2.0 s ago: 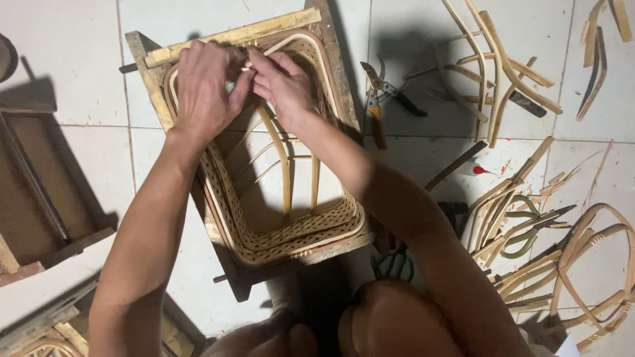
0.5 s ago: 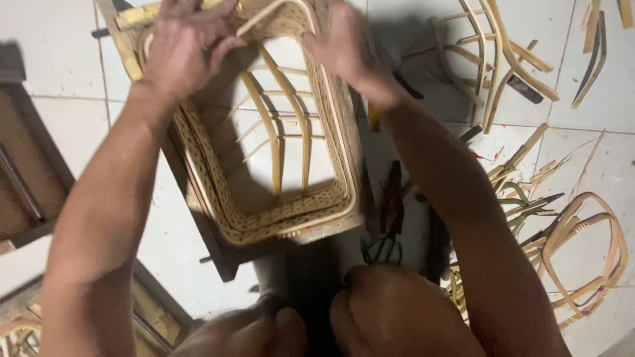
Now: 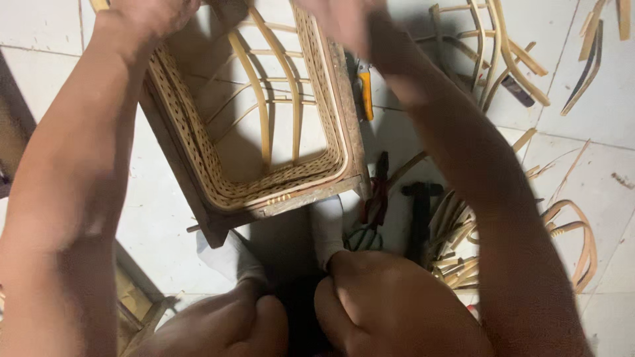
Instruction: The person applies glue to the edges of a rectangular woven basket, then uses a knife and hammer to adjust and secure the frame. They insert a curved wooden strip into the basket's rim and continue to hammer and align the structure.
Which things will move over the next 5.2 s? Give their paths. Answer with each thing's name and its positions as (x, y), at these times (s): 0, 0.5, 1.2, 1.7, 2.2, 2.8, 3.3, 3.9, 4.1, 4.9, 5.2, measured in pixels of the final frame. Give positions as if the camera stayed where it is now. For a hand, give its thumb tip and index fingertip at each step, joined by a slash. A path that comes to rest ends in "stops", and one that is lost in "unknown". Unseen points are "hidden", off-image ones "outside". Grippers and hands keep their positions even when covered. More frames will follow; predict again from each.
rectangular woven basket in wooden frame: (253, 89) (253, 115) (276, 106) (244, 118) (247, 115) (241, 103) (260, 107) (246, 115) (240, 114) (273, 130) (274, 132)
ball-peen hammer with dark handle: (420, 213) (420, 213) (420, 213) (420, 213) (420, 213) (420, 213) (420, 213) (420, 213) (420, 213) (452, 236) (403, 258)
knife with dark blade and wooden handle: hidden hidden hidden hidden hidden hidden hidden (467, 217) (478, 199) (498, 253) (498, 253)
left hand: outside/(182, 9) (237, 113)/(228, 107) (224, 133)/(217, 120) (209, 33)/(196, 15) (216, 39)/(204, 34) (195, 29)/(189, 20) (177, 34)/(171, 34) (191, 52)/(185, 43) (195, 53)/(189, 40) (298, 350)/(294, 320) (303, 351)/(291, 335)
right hand: (346, 50)/(353, 40) (362, 174)/(373, 173) (279, 218)/(267, 214) (261, 141)/(251, 137) outside (337, 124)/(331, 115) (369, 182)/(359, 166) (420, 210)/(437, 197) (454, 207)/(456, 208) (428, 221)/(421, 217) (377, 226)/(372, 205)

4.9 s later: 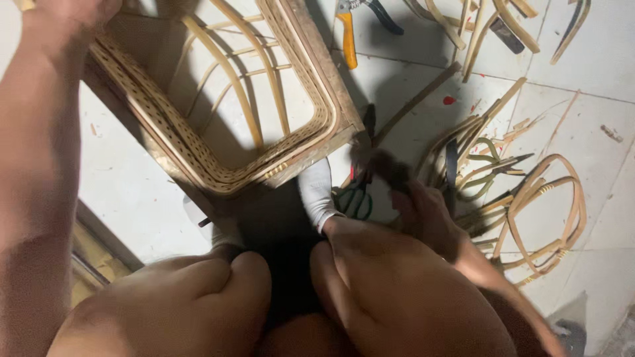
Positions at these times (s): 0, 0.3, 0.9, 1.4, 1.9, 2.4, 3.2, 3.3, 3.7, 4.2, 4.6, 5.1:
rectangular woven basket in wooden frame: (213, 74) (210, 74) (214, 69) (198, 67) (204, 76) (216, 87) (188, 78) (187, 78) (191, 77) (192, 80) (179, 66) (199, 60)
ball-peen hammer with dark handle: (405, 186) (339, 192) (383, 116) (372, 118) (400, 142) (390, 103) (282, 152) (275, 145) (277, 163) (371, 99) (353, 99) (357, 131)
left hand: (243, 309)/(241, 280) (247, 309)/(235, 293) (145, 8)/outside (192, 146)/(190, 132) (233, 306)/(236, 285) (238, 317)/(244, 274) (208, 327)/(202, 295) (204, 325)/(197, 299) (206, 325)/(196, 306) (219, 325)/(213, 298) (191, 260)/(182, 234) outside
right hand: (400, 190)/(394, 187) (344, 192)/(339, 170) (376, 129)/(376, 111) (372, 134)/(371, 108) (386, 149)/(388, 129) (353, 123)/(348, 89) (276, 163)/(268, 139) (262, 165)/(256, 138) (267, 174)/(261, 150) (353, 101)/(364, 113) (320, 107)/(340, 120) (356, 141)/(354, 146)

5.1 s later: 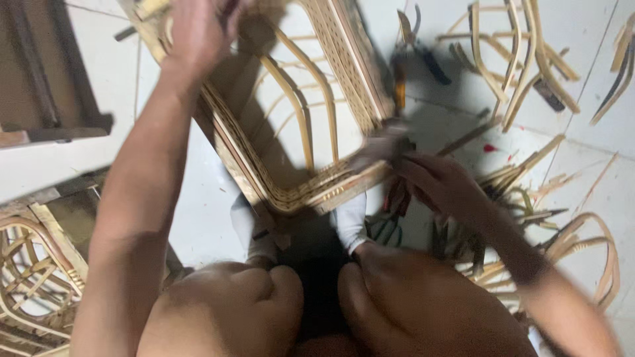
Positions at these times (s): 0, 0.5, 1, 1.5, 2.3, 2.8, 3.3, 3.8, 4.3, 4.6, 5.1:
rectangular woven basket in wooden frame: (278, 94) (278, 98) (284, 107) (289, 97) (300, 97) (298, 107) (298, 104) (297, 101) stops
ball-peen hammer with dark handle: (409, 164) (434, 240) (433, 223) stops
left hand: (237, 13)/(231, 8) (244, 11)/outside (248, 16)/outside (260, 22)/(255, 10) (259, 24)/(255, 16) (255, 22)/(252, 11) (255, 19)/(254, 0) (260, 10)/(259, 1) (253, 11)/(252, 6) (250, 11)/(248, 9) (245, 8)/(242, 7)
right hand: (414, 173)/(409, 177) (447, 212)/(443, 208) (432, 200)/(435, 196) (228, 131)/(236, 129) (228, 125)/(237, 121) (244, 100)/(240, 98) (358, 51)/(329, 48) (354, 54)/(326, 49) stops

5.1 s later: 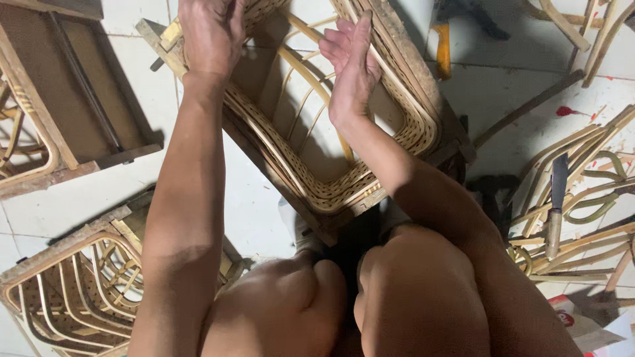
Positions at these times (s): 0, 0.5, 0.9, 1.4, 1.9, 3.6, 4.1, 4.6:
rectangular woven basket in wooden frame: (306, 89) (307, 90) (304, 85) (298, 78) (305, 83) hidden hidden (294, 83)
curved wooden strip: outside outside outside outside outside hidden hidden (336, 28)
left hand: (238, 1)/(235, 2) (241, 1)/outside outside outside (242, 2)/outside unknown
right hand: (367, 28)/(338, 24) (314, 63)/(309, 51) outside outside outside unknown

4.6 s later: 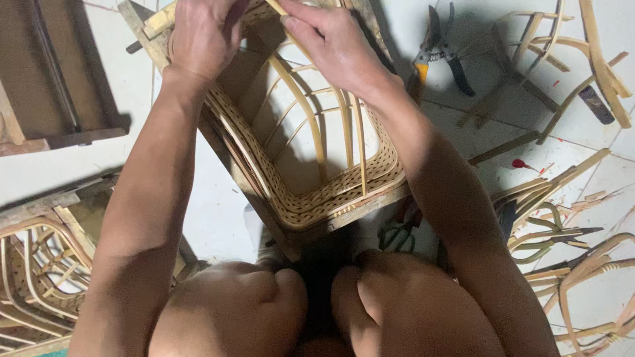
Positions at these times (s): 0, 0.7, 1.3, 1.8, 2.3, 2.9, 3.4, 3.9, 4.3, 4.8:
rectangular woven basket in wooden frame: (288, 109) (292, 108) (295, 103) (257, 99) (265, 105) (267, 98) (294, 106) stops
ball-peen hammer with dark handle: (466, 246) (466, 246) (466, 246) (466, 246) (466, 246) (466, 246) (486, 190) (245, 194) (247, 180) (245, 184)
curved wooden strip: (349, 84) (354, 91) (276, 47) stops
knife with dark blade and wooden handle: (506, 220) (506, 220) (506, 220) (506, 220) (517, 230) (520, 222) stops
left hand: (234, 12)/outside (228, 20)/(244, 3) (211, 46)/(173, 41) (186, 144)/(161, 157) (178, 157)/(146, 142) (193, 141)/(163, 149) (207, 147)/(167, 149) (200, 153)/(168, 151) stops
right hand: (283, 22)/outside (300, 33)/(296, 1) (392, 201)/(384, 184) (445, 175)/(453, 178) (506, 242)/(527, 239) (443, 232)/(449, 230) (474, 114)/(451, 125) (242, 151)/(224, 179) (243, 141)/(222, 171) (235, 145)/(218, 175)

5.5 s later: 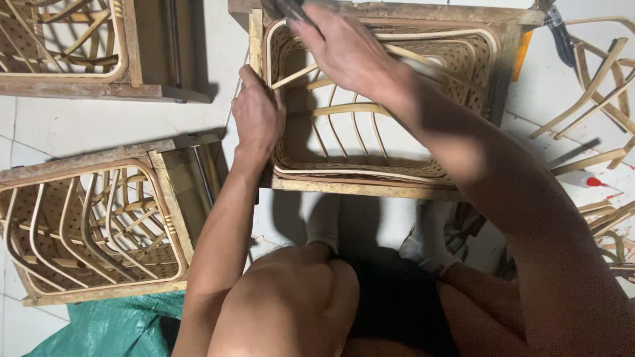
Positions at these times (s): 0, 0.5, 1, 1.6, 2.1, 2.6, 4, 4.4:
rectangular woven basket in wooden frame: (377, 104) (379, 104) (373, 108) (374, 98) (377, 108) (366, 100) (359, 109) (379, 107)
ball-peen hammer with dark handle: (322, 35) (345, 169) (324, 171) (337, 157) (513, 108) (543, 165) (509, 194) (520, 197)
left hand: (276, 88)/(253, 75) (295, 99)/(269, 95) (260, 112)/(247, 93) (280, 132)/(260, 122) (316, 142)/(293, 111) (385, 194)/(381, 156) (465, 62)/(442, 25) (483, 58)/(455, 24)
right hand: (295, 23)/(302, 16) (327, 168)/(316, 141) (315, 167)/(305, 166) (342, 121)/(313, 137) (483, 115)/(463, 103) (523, 172)/(524, 154) (458, 223)/(500, 203) (499, 220)/(506, 219)

